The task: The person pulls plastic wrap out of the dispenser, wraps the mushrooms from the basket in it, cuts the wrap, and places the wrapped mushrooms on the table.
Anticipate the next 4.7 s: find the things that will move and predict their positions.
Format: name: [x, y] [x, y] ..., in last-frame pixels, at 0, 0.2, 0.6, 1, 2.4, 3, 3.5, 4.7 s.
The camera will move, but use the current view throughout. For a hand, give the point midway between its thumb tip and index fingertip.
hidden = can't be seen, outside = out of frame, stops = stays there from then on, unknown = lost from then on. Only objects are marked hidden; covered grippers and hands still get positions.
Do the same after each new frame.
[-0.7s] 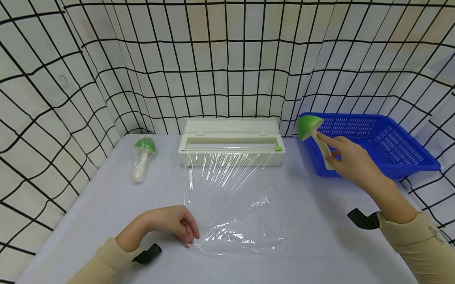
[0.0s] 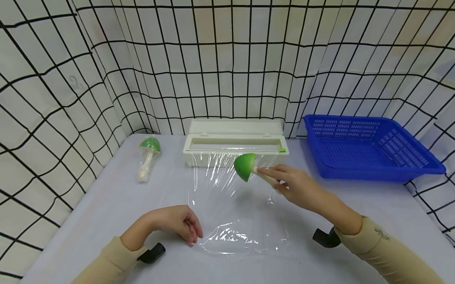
green-capped toy mushroom: [256, 171] [243, 181] [230, 203] [228, 210] [227, 217] stops
clear plastic wrap sheet: [237, 207] [238, 207] [238, 207] [238, 206] [237, 206] [236, 205] [235, 205] [235, 196]
left hand: [189, 239] [189, 239] [189, 240] [189, 239] [189, 238] [189, 239] [189, 240] [188, 222]
right hand: [257, 178] [246, 187] [235, 205] [233, 211] [235, 216] [260, 232] [277, 246] [272, 215]

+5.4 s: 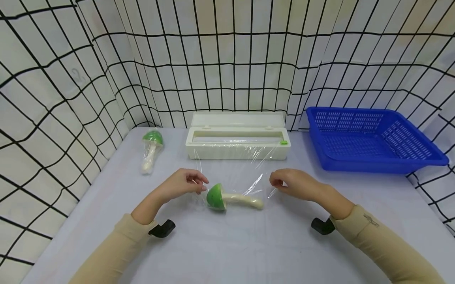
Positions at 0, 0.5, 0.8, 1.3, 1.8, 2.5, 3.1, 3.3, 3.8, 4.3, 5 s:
green-capped toy mushroom: [231, 199] [232, 189] [233, 188] [235, 185] [235, 184] [234, 179] [233, 169] [233, 169] [232, 160] [232, 157] [235, 157]
clear plastic wrap sheet: [236, 183] [237, 179] [238, 178] [240, 177] [238, 175] [238, 168] [239, 163] [239, 162] [239, 155] stops
left hand: [198, 186] [198, 180] [203, 179] [205, 174] [213, 183] [215, 178] [211, 171] [210, 170] [207, 158] stops
right hand: [267, 187] [268, 185] [267, 186] [267, 182] [244, 194] [249, 184] [249, 172] [248, 173] [251, 161] [252, 157] [254, 158]

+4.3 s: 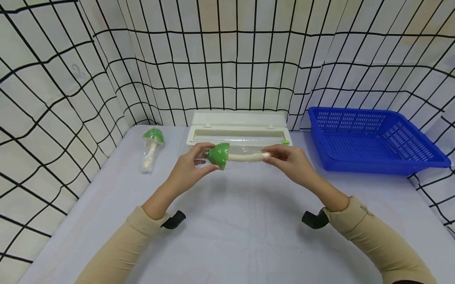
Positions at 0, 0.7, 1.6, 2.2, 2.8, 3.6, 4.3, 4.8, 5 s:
green-capped toy mushroom: [234, 157] [237, 157] [240, 157] [239, 156] [235, 141] [232, 124] [230, 104] [230, 91] [230, 87]
clear plastic wrap sheet: [240, 151] [241, 152] [245, 152] [244, 151] [241, 138] [240, 125] [238, 112] [240, 103] [240, 100]
left hand: [208, 157] [209, 157] [217, 155] [213, 155] [207, 144] [205, 128] [201, 107] [200, 96] [200, 91]
right hand: [254, 156] [256, 158] [258, 158] [257, 154] [256, 137] [258, 122] [257, 102] [259, 90] [260, 86]

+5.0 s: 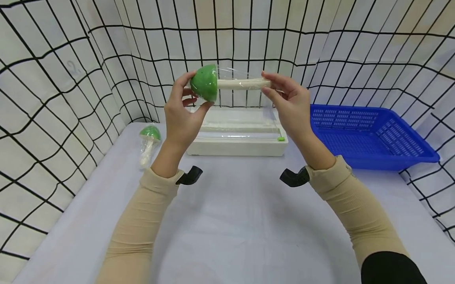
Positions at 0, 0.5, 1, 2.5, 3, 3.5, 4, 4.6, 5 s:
green-capped toy mushroom: [225, 84] [225, 75] [225, 73] [227, 80] [234, 93] [239, 107] [236, 118] [235, 133] [235, 145]
clear plastic wrap sheet: [235, 97] [236, 92] [236, 90] [238, 95] [240, 104] [244, 113] [242, 119] [242, 133] [242, 144]
left hand: [196, 88] [195, 80] [192, 77] [185, 87] [192, 101] [200, 113] [199, 123] [200, 136] [203, 143]
right hand: [255, 83] [257, 74] [261, 72] [273, 78] [282, 88] [282, 100] [277, 117] [283, 129] [279, 137]

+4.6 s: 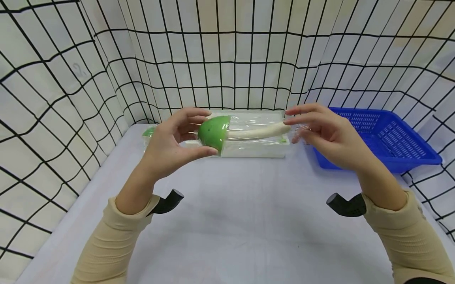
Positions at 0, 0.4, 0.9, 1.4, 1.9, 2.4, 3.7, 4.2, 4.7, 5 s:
green-capped toy mushroom: [237, 134] [238, 145] [238, 142] [239, 152] [236, 154] [236, 154] [230, 163] [232, 173] [232, 174] [230, 170]
clear plastic wrap sheet: [245, 134] [244, 145] [244, 142] [242, 152] [241, 154] [240, 155] [236, 160] [237, 168] stops
left hand: [203, 136] [206, 144] [206, 141] [210, 147] [207, 147] [207, 146] [209, 164] [211, 173] [209, 173] [208, 170]
right hand: [285, 130] [281, 138] [277, 144] [267, 150] [260, 152] [253, 154] [246, 166] [246, 174] stops

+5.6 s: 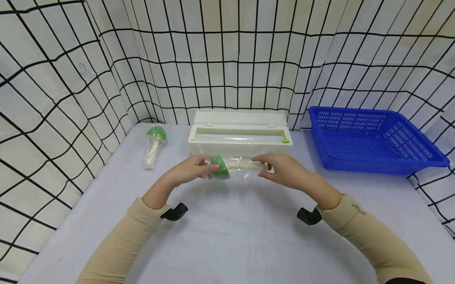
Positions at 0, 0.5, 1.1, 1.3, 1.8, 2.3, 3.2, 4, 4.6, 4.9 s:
left hand: [210, 165] [211, 159] [212, 163] [209, 162] [210, 161] [211, 158] [212, 157] [211, 161] [206, 155] [205, 155]
right hand: [247, 168] [247, 163] [245, 162] [244, 160] [243, 158] [236, 163] [240, 157] [239, 162] stops

